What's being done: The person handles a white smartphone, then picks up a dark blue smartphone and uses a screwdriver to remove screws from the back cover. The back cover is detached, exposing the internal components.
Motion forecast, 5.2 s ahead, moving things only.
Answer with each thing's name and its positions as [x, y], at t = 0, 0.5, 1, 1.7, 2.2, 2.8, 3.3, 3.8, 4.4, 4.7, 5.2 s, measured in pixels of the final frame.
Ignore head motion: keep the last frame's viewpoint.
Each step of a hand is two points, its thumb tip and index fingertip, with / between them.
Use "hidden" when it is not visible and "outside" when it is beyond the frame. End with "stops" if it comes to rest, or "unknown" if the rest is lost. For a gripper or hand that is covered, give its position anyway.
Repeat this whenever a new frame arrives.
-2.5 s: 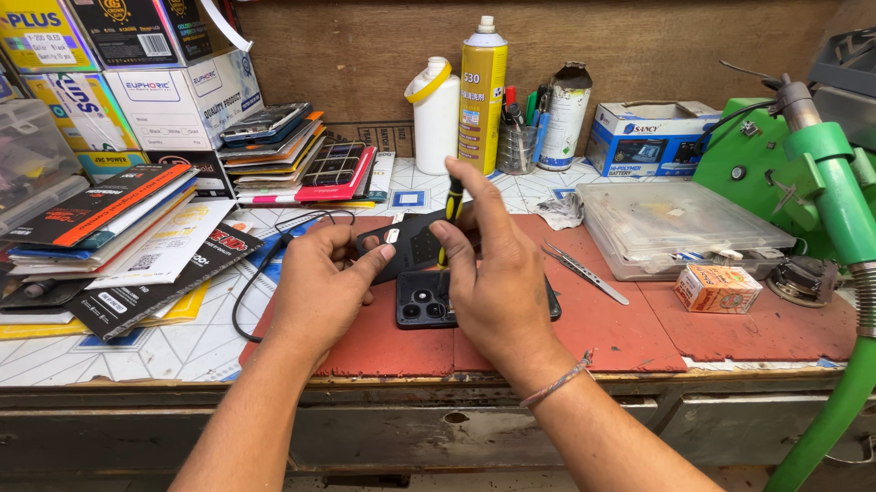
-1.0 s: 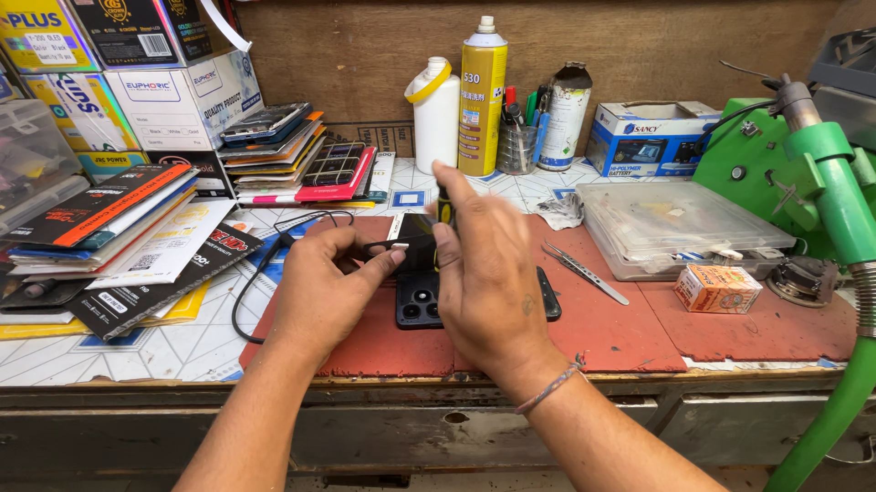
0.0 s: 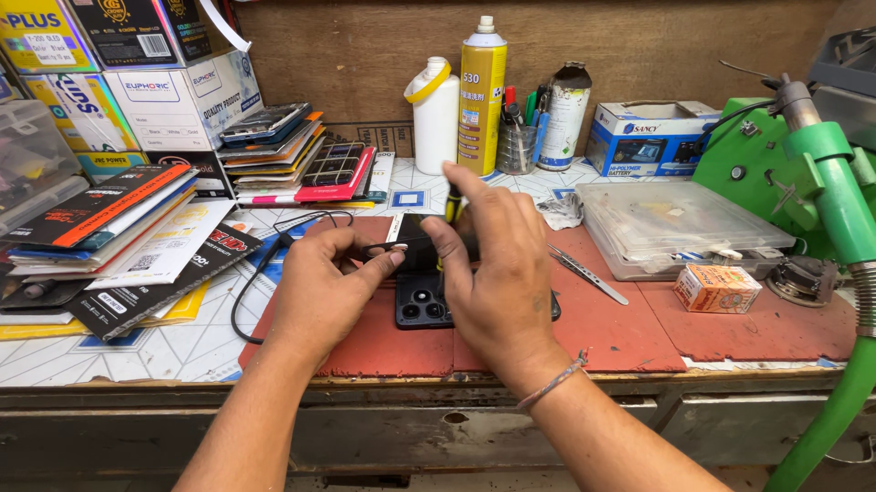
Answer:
right hand: [433, 226]/[450, 167] [441, 227]/[447, 167] [413, 236]/[432, 165] [442, 229]/[451, 162] [439, 226]/[449, 156] [426, 238]/[442, 168] [443, 232]/[450, 160] [434, 229]/[456, 167] [430, 227]/[440, 163] [435, 219]/[445, 167] [432, 228]/[442, 164]

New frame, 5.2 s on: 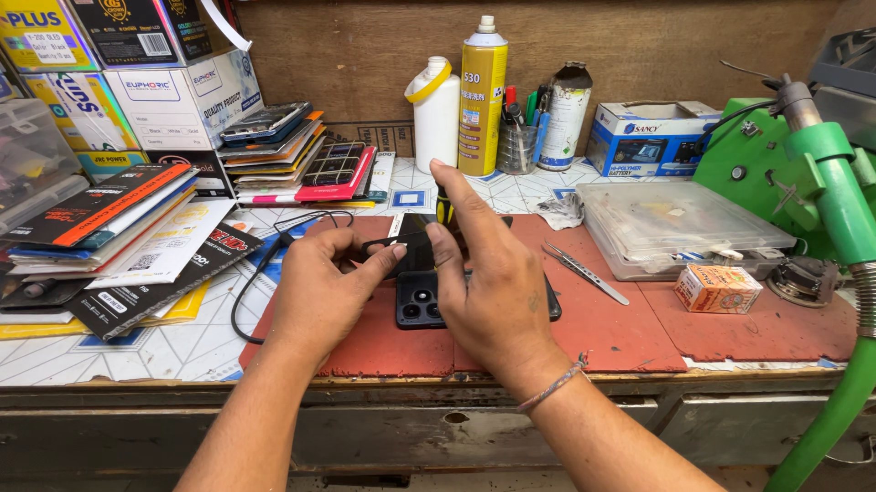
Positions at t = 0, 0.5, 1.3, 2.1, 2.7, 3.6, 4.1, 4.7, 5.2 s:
left hand: [399, 256]/[384, 264] [399, 254]/[383, 264] [394, 248]/[384, 266] [395, 247]/[379, 271] [396, 248]/[379, 271] [401, 253]/[381, 266] [396, 248]/[380, 246] [399, 247]/[367, 233] [365, 263]/[387, 249]

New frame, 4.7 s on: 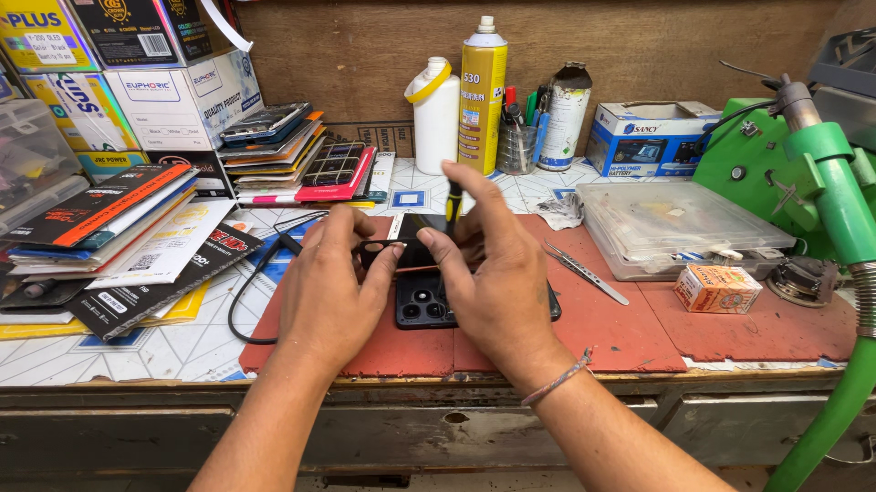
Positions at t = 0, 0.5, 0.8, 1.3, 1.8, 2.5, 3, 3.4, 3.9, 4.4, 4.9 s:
yellow and black screwdriver: [452, 219] [455, 215] [455, 218] [448, 220] [446, 220] [440, 219] [451, 217] [490, 213] [468, 215] [466, 227] [456, 235]
dark phone back cover: [420, 254] [423, 244] [420, 240] [421, 250] [422, 243] [423, 242] [424, 241] [429, 239] stops
left hand: [398, 246]/[366, 232] [364, 261]/[386, 247] [396, 272]/[396, 263] [408, 278]/[398, 272] [405, 278]/[396, 266] [407, 279]/[394, 262] [405, 281]/[393, 263] [399, 282]/[390, 265] [403, 277]/[389, 254] stops
right hand: [426, 236]/[448, 167] [443, 228]/[458, 158] [431, 233]/[455, 161] [432, 233]/[446, 167] [433, 234]/[446, 162] [432, 231]/[438, 163] [441, 228]/[456, 163] [484, 209]/[525, 152] [466, 214]/[487, 157] [458, 222]/[474, 161] [446, 232]/[456, 170]

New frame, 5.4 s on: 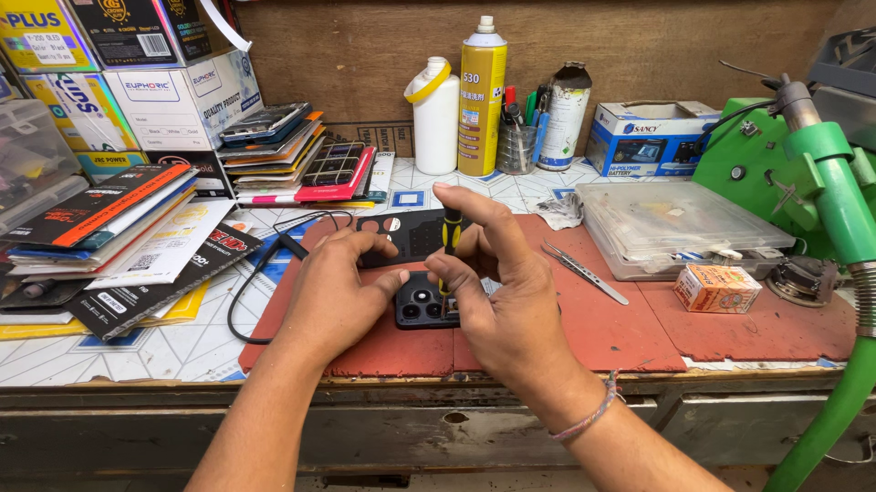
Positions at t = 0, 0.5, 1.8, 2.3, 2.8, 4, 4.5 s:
yellow and black screwdriver: [449, 249] [448, 240] [449, 234] [462, 228] [432, 239] [402, 251] [408, 248]
right hand: [430, 263]/[447, 191] [435, 252]/[447, 180] [422, 251]/[447, 175] [447, 233]/[481, 165] [417, 249]/[439, 178] [383, 273]/[384, 193] [399, 262]/[398, 187]

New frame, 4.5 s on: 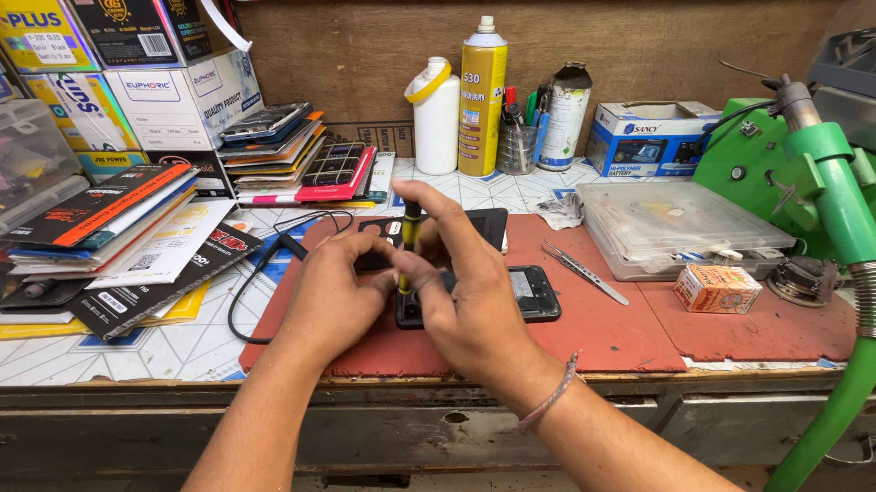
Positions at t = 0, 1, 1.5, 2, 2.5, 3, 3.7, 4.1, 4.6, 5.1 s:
yellow and black screwdriver: [408, 247] [416, 241] [419, 241] [410, 242] [421, 239] [434, 237] [437, 234] [436, 230] [435, 233] [405, 233]
right hand: [398, 261]/[397, 186] [408, 254]/[411, 169] [400, 256]/[416, 177] [401, 251]/[411, 172] [404, 252]/[423, 173] [419, 245]/[447, 173] [424, 239]/[457, 174] [427, 237]/[458, 168] [424, 238]/[446, 169] [401, 251]/[399, 171]

